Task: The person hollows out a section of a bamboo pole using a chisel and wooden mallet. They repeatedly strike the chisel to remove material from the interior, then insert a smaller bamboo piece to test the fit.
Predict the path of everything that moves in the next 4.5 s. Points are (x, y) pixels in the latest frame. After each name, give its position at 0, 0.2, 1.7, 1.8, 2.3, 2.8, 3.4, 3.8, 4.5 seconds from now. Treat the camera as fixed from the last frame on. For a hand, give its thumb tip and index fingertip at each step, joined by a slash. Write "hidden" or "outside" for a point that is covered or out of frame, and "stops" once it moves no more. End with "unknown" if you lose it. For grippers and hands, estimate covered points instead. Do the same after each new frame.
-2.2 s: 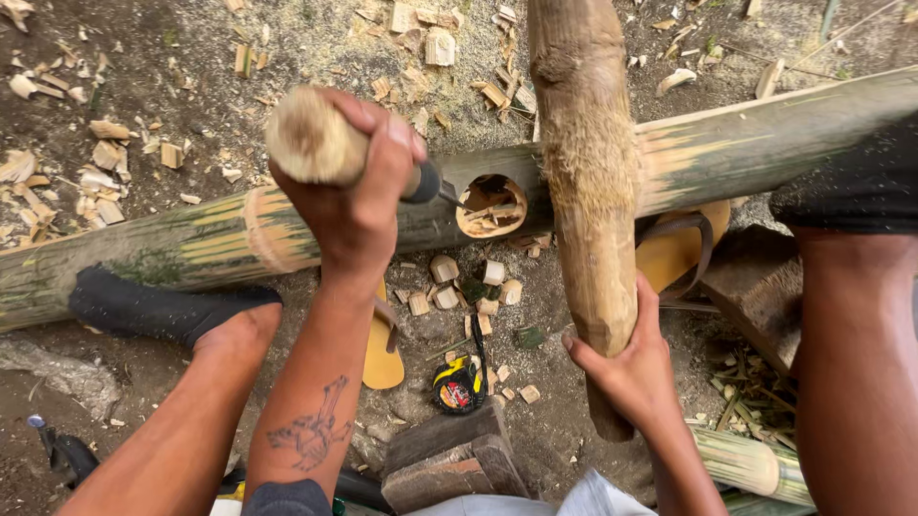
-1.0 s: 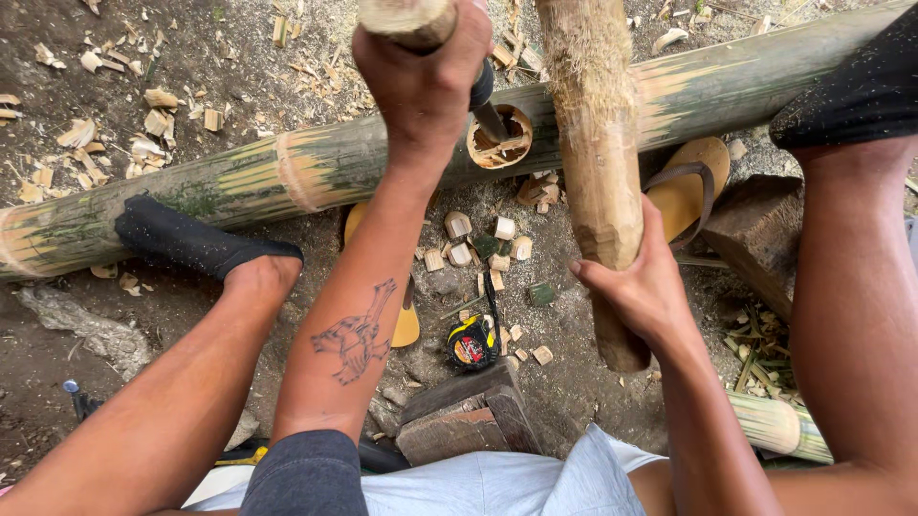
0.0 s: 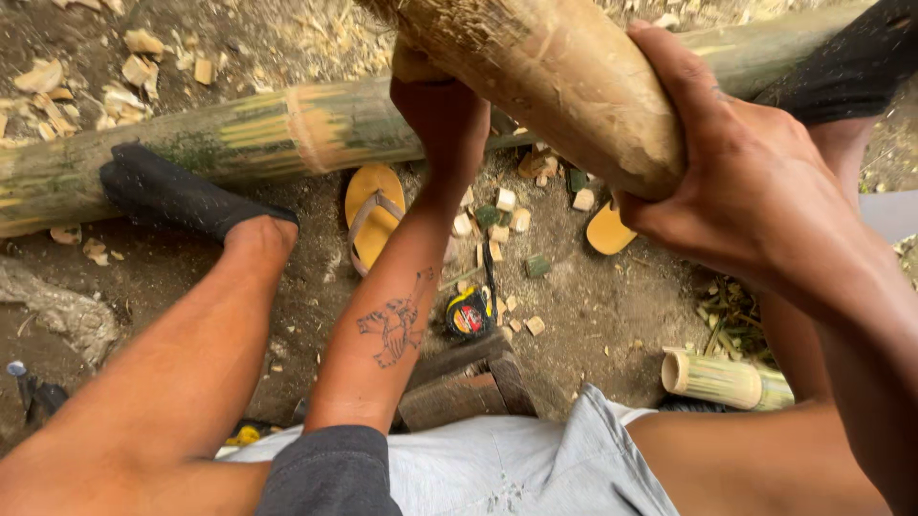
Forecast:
wooden-handled chisel: (426, 66) (444, 67) (402, 15) (407, 7) (504, 29) (521, 34) outside outside (545, 5)
wooden log mallet: (552, 72) (604, 73) (655, 107) (648, 110) (644, 107) (657, 109) (853, 2) outside (765, 66)
left hand: (478, 36)/(459, 44) (477, 44)/(470, 43) outside outside outside outside outside outside outside
right hand: (641, 208)/(654, 26) (636, 197)/outside (622, 249)/(687, 188) (616, 250)/(681, 190) (601, 243)/(667, 188) (619, 246)/(684, 179) (829, 138)/outside (812, 151)/outside (714, 216)/(836, 73)

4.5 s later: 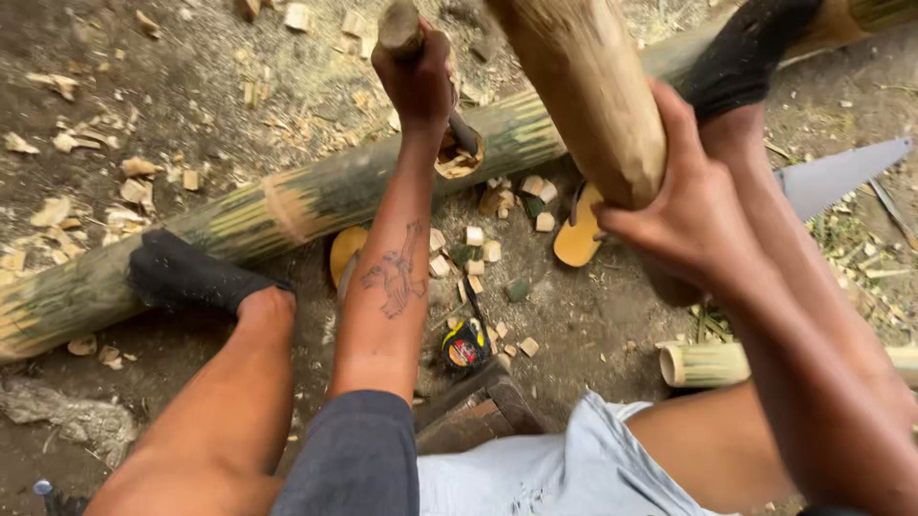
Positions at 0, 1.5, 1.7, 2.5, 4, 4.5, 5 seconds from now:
wooden-handled chisel: (427, 80) hidden (451, 102) (442, 95) (437, 95) (449, 103) (466, 98)
wooden log mallet: (591, 93) (649, 101) (648, 100) (559, 108) (550, 132) (677, 112) (666, 121)
right hand: (598, 217)/(644, 87) (624, 182)/(692, 30) (628, 182)/(692, 26) (602, 196)/(609, 32) (571, 243)/(604, 157) (618, 208)/(697, 72) (614, 230)/(670, 70)

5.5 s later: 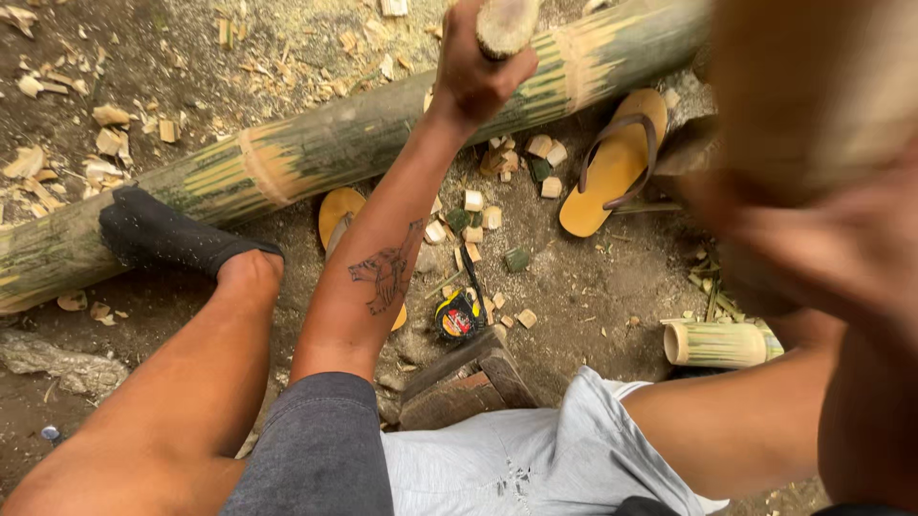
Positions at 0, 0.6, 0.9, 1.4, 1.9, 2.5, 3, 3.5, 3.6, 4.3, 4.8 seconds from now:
wooden-handled chisel: (499, 43) (478, 79) (400, 41) (484, 55) (510, 41) (485, 55) (495, 41) (490, 53) (493, 58) (464, 116) (363, 69)
wooden log mallet: (803, 93) (579, 80) (642, 119) (702, 112) (653, 96) (777, 112) (649, 85) (667, 71) (765, 80) (536, 98) (530, 117)
left hand: (517, 48)/(515, 35) (488, 44)/(493, 52) outside/(411, 16) (518, 19)/(519, 37) (529, 54)/(531, 57) (507, 29)/(502, 53) (521, 52)/(524, 42) (518, 68)/(515, 57) (519, 74)/(513, 57) (496, 110)/(485, 90) outside
right hand: (654, 192)/(710, 43) (631, 234)/(670, 92) (637, 266)/(708, 136) (648, 247)/(743, 103) (635, 224)/(704, 57) (716, 236)/(742, 203) (659, 224)/(718, 48) (662, 215)/(720, 8) (652, 227)/(713, 33) (597, 242)/(639, 115) (557, 243)/(595, 156)

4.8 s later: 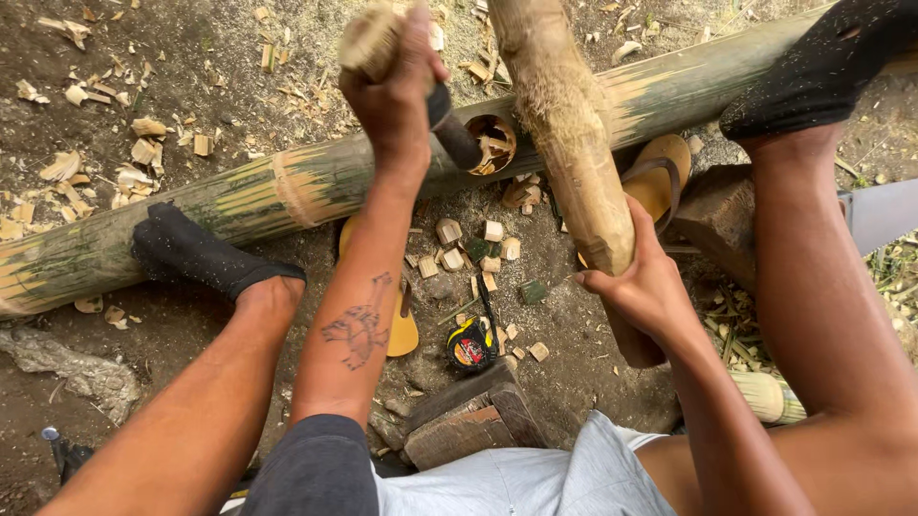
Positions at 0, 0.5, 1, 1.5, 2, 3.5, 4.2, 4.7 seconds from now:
wooden-handled chisel: (420, 93) (453, 110) (436, 134) (425, 129) hidden (491, 54) (469, 107) (489, 82)
wooden log mallet: (574, 151) (675, 123) (515, 124) (629, 129) (502, 132) (581, 108) (593, 42) (809, 22)
left hand: (414, 19)/(419, 22) (471, 78)/(471, 76) (465, 113)/(448, 93) (436, 97)/(438, 87) (507, 133)/(499, 125) (521, 32)/(516, 29) (503, 93)/(500, 96) (513, 37)/(513, 46)
right hand: (590, 279)/(635, 195) (627, 279)/(734, 116) (615, 270)/(632, 80) (619, 271)/(661, 76) (618, 277)/(613, 100) (589, 233)/(633, 165) (663, 222)/(737, 53) (737, 202)/outside

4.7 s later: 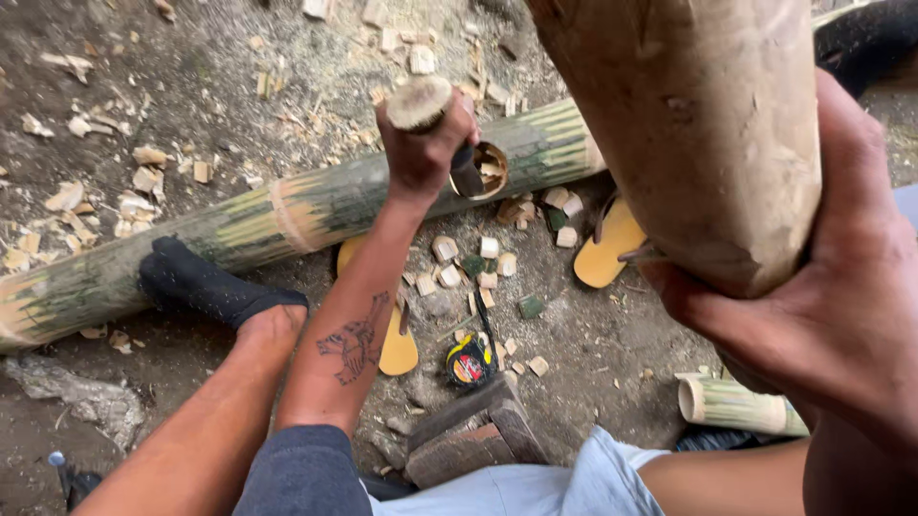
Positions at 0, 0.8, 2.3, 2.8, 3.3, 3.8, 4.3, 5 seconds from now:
wooden-handled chisel: (442, 139) hidden (488, 159) (428, 120) (461, 149) (482, 155) (482, 165) (482, 178)
wooden log mallet: (696, 115) (512, 106) (631, 145) (588, 138) (612, 144) (527, 124) (491, 144) (565, 153)
left hand: (460, 99)/(463, 104) (507, 112)/(498, 115) (512, 177)/(504, 169) (447, 98)/(437, 87) (503, 150)/(484, 114) (524, 161)/(519, 137) (521, 165)/(517, 135) (495, 161)/(492, 155)
right hand: (656, 272)/(778, 82) (588, 272)/(615, 125) (580, 325)/(666, 202) (584, 313)/(648, 208) (579, 295)/(650, 182) (597, 286)/(637, 132) (580, 308)/(608, 169) (580, 343)/(637, 240)

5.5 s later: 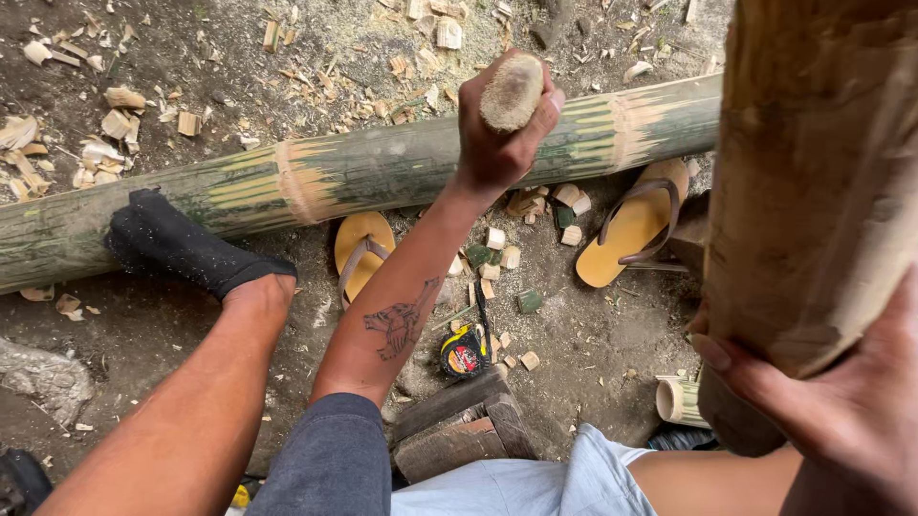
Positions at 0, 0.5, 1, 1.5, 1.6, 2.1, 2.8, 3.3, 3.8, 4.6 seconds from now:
wooden-handled chisel: (508, 106) (526, 122) (522, 118) (533, 124) (521, 91) hidden hidden (440, 75) (434, 60) (396, 61)
wooden log mallet: (815, 179) (644, 120) (610, 111) (666, 130) (794, 164) (544, 169) (564, 201) (616, 160) (606, 175) (606, 175)
left hand: (557, 93)/(552, 98) (577, 100)/(567, 109) (567, 93)/(564, 96) (562, 106)/(561, 101) (539, 82)/(540, 85) (532, 169)/(536, 165) (548, 199)/(556, 173) (453, 53)/(404, 1) (488, 60)/(425, 21) (443, 55)/(395, 24)
right hand: (722, 355)/(760, 289) (690, 295)/(789, 133) (682, 305)/(762, 140) (683, 339)/(768, 184) (720, 353)/(865, 214) (602, 356)/(658, 244) (598, 352)/(648, 252) (578, 282)/(644, 229) (511, 163)/(507, 156) (516, 128)/(511, 123)

